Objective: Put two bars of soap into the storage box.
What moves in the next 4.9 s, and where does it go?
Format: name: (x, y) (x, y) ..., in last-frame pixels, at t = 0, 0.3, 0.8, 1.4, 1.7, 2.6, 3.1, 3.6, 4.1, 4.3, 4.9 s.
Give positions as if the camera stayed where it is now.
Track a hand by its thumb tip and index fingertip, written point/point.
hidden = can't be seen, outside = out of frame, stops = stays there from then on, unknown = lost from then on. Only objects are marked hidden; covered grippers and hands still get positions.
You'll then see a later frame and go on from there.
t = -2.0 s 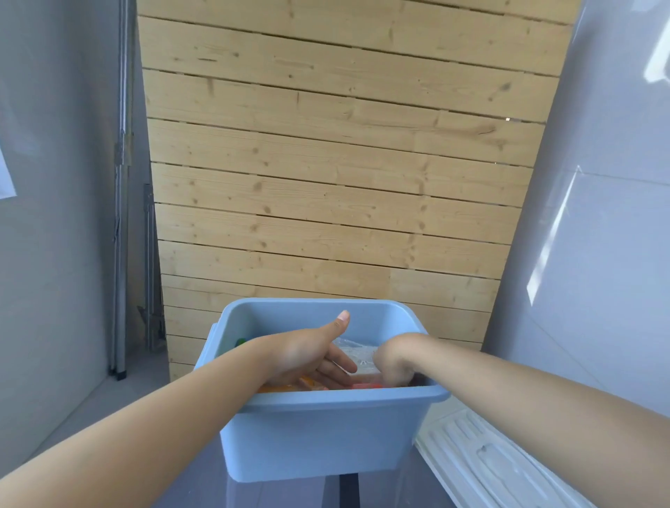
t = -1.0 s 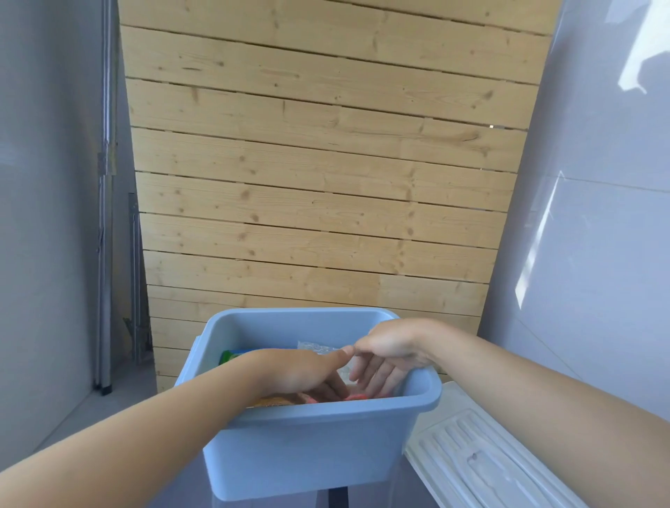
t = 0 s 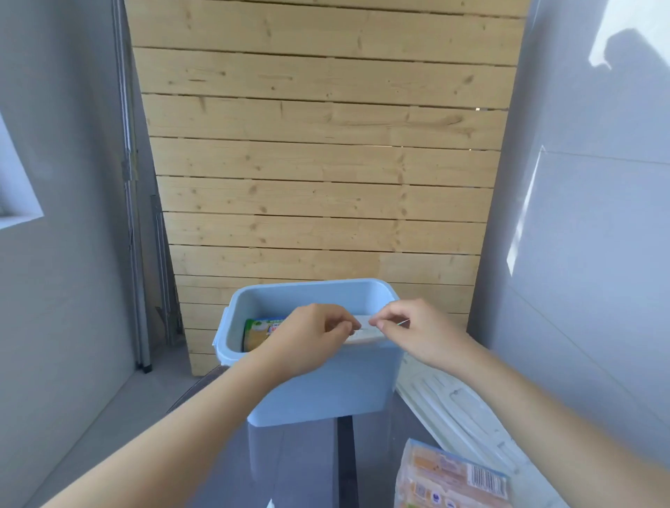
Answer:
light blue storage box: (319, 367) (319, 367) (319, 367) (319, 367) (319, 367) (319, 367) (321, 388) (311, 485) (316, 492) stops
orange and blue soap twin pack: (452, 482) (452, 482) (449, 501) (399, 403) (319, 288) (283, 308) (248, 416) stops
left hand: (347, 320)/(363, 330) (405, 419)/(424, 418) outside/(436, 440) (382, 397)/(372, 348) (299, 264)/(290, 264) (274, 297)/(276, 300) (277, 359)/(255, 389) (252, 440)/(225, 492) outside outside outside
right hand: (376, 320)/(365, 329) (430, 423)/(419, 424) outside/(424, 456) (422, 406)/(410, 346) (347, 269)/(349, 261) (312, 293)/(322, 326) (350, 375)/(348, 376) (351, 482)/(348, 460) outside outside outside

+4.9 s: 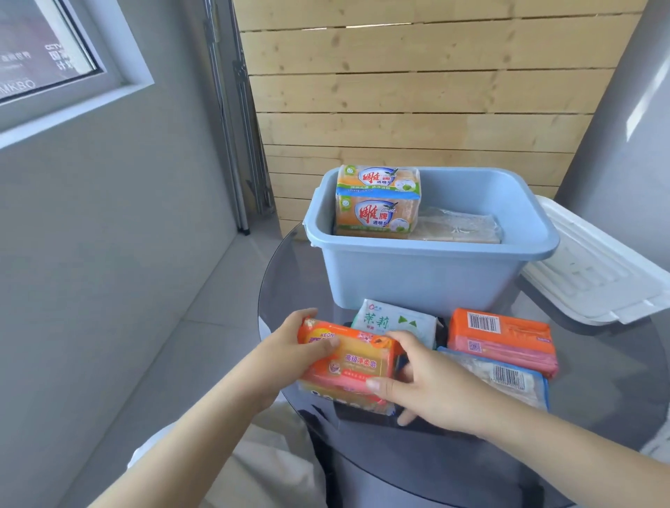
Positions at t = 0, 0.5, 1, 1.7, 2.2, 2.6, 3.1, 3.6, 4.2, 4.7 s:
orange and yellow soap pair: (348, 362) (351, 204) (480, 167) (465, 206) (461, 208) (469, 201) (462, 193) stops
orange soap bar with barcode: (502, 340) (502, 340) (502, 340) (502, 340) (502, 340) (502, 340) (509, 338) (536, 328) (499, 378) (555, 344)
clear blue-edged soap bar: (508, 382) (508, 382) (508, 382) (508, 382) (508, 382) (508, 382) (508, 382) (508, 382) (495, 423) (541, 394)
left hand: (341, 336)/(321, 306) (351, 170)/(321, 121) (470, 138)/(454, 151) (444, 210)/(440, 176) (452, 207)/(441, 174) (477, 182)/(472, 168) (468, 316)/(457, 308) (497, 307)/(480, 275) (463, 356)/(425, 337) (503, 308)/(487, 303)
right hand: (363, 381)/(373, 335) (394, 236)/(403, 157) (496, 131)/(505, 152) (462, 200)/(455, 171) (468, 205)/(461, 167) (492, 211)/(492, 182) (530, 342)/(532, 323) (556, 316)/(564, 287) (520, 372)/(513, 384) (581, 330)/(555, 343)

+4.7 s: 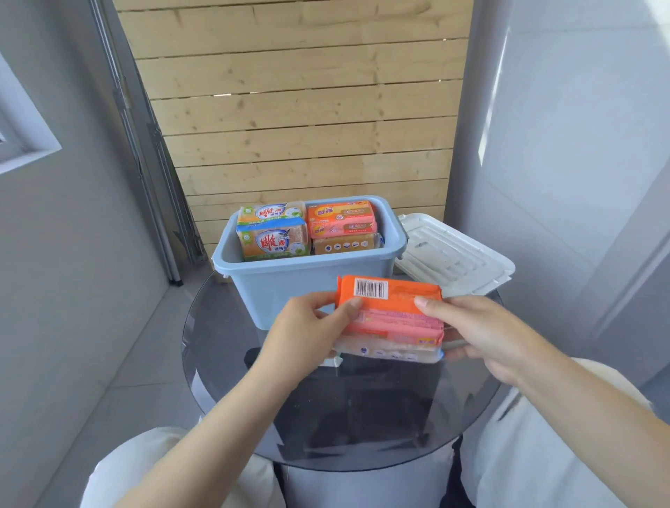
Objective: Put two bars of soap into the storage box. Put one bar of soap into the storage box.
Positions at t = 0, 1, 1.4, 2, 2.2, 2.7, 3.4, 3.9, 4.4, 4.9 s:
orange soap bar with barcode: (389, 309) (347, 240) (357, 241) (330, 237) stops
clear blue-edged soap bar: (389, 349) hidden hidden (308, 250) (308, 250) (308, 250) hidden hidden hidden hidden
white and green soap bar: (331, 359) (331, 359) (331, 359) (331, 359) (317, 346) (313, 342) (286, 246) (276, 255) stops
left hand: (358, 292)/(355, 293) (330, 240)/(320, 252) (342, 239)/(314, 257) (295, 272)/(300, 269) (291, 333)/(291, 312) (287, 331)/(286, 305) (256, 222)/(238, 246) (248, 222)/(254, 241) (266, 214)/(268, 207) (271, 223)/(270, 203)
right hand: (413, 299)/(405, 313) (352, 229)/(368, 226) (349, 234)/(368, 214) (328, 294)/(329, 283) (325, 337)/(329, 314) (320, 344)/(318, 313) (289, 237)/(293, 234) (297, 220)/(291, 223) (275, 218)/(271, 204) (275, 230)/(279, 201)

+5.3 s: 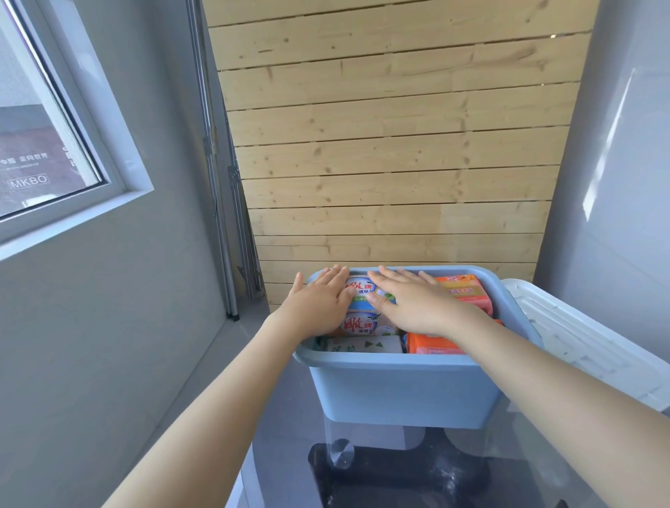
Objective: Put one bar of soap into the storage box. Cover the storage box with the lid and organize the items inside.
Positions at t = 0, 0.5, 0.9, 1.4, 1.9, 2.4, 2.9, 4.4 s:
white lid with handle: (588, 348) (588, 348) (588, 348) (588, 348) (588, 348) (588, 348) (588, 348) (562, 336)
left hand: (349, 284)/(345, 263) (356, 310)/(350, 283) (343, 306)/(344, 270) (348, 305)/(350, 280) (358, 283)/(355, 267) (361, 304)/(355, 269) (364, 290)/(355, 253) (656, 410)/(629, 387)
right hand: (366, 292)/(366, 268) (364, 322)/(368, 281) (367, 304)/(370, 271) (372, 299)/(374, 285) (362, 294)/(361, 261) (367, 311)/(361, 271) (364, 295)/(371, 250) (645, 382)/(643, 363)

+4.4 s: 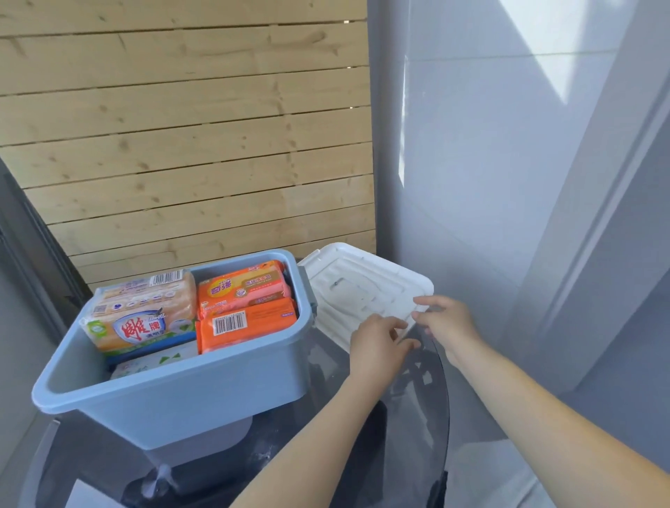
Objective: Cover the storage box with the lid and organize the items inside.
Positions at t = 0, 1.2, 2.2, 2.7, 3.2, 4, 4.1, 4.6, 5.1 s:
white lid with handle: (361, 293) (188, 275) (205, 302) (203, 308) (200, 303) (203, 308) (202, 309) stops
left hand: (417, 335)/(405, 321) (22, 277)/(46, 269) (83, 298)/(92, 296) (87, 307)/(110, 322) (82, 283)/(92, 301) (102, 281)/(118, 304) (105, 285)/(126, 314) (103, 284)/(82, 330) (96, 281)/(77, 331)
right hand: (414, 314)/(413, 299) (282, 270)/(306, 225) (290, 258)/(292, 238) (283, 261)/(287, 243) (284, 257)/(287, 233) (274, 269)/(281, 245) (276, 271)/(285, 246) (274, 284)/(298, 290) (280, 268)/(303, 282)

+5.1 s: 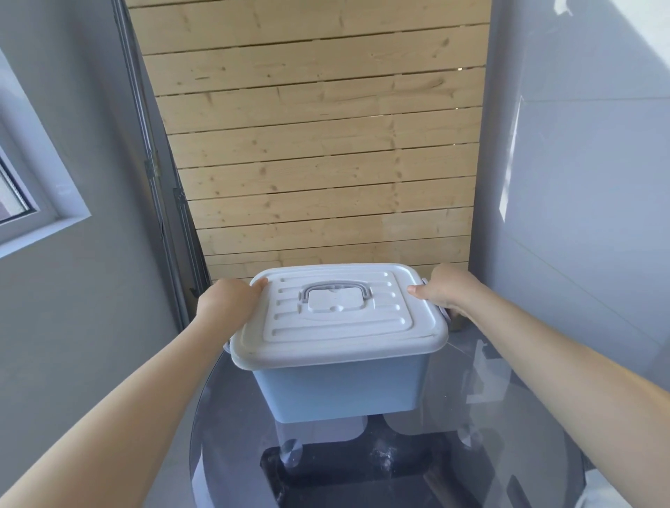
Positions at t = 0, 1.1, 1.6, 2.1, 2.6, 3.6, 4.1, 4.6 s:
white lid with handle: (337, 310) (339, 310) (339, 302) (353, 273) (354, 271) (353, 264) (359, 315) (374, 451)
left hand: (259, 276)/(242, 313) (256, 277)/(238, 312) (257, 274)/(241, 309) (281, 248)/(268, 283) (283, 255)/(273, 284) (277, 254)/(261, 268) (255, 307)/(272, 315) (266, 441)/(268, 451)
right hand: (410, 284)/(435, 298) (418, 277)/(430, 283) (414, 270)/(425, 281) (418, 247)/(427, 265) (414, 254)/(422, 255) (440, 258)/(432, 271) (453, 283)/(463, 306) (462, 415)/(489, 443)

